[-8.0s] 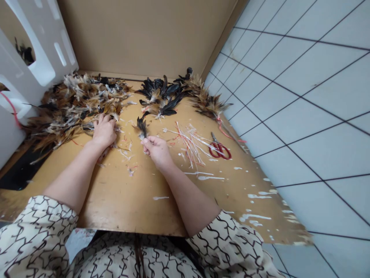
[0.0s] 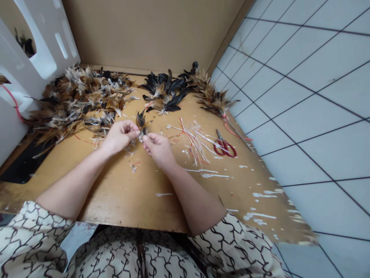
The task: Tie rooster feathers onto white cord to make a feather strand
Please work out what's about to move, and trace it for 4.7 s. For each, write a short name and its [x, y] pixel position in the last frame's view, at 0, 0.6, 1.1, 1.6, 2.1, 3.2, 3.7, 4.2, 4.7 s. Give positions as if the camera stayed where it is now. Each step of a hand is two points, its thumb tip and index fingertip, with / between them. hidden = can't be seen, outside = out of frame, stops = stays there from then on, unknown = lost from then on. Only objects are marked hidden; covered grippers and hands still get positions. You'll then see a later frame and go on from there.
dark rooster feather bunch: [141, 124] [145, 124] [147, 122] [147, 122] [139, 126] [149, 121] stops
small cream feather: hidden hidden hidden [133, 140] [140, 146] hidden hidden hidden hidden
left hand: [142, 133]/[137, 133] [124, 123]/[121, 123] [108, 146]/[109, 149] [126, 140]/[125, 142] [133, 145]/[134, 148] [115, 120]/[116, 121] [115, 116]/[118, 116] [121, 121]/[121, 122] [122, 121]/[121, 124]
right hand: [141, 136]/[143, 144] [147, 136]/[147, 142] [147, 134]/[147, 140] [147, 133]/[146, 140] [142, 138]/[141, 144] [151, 133]/[153, 142] stops

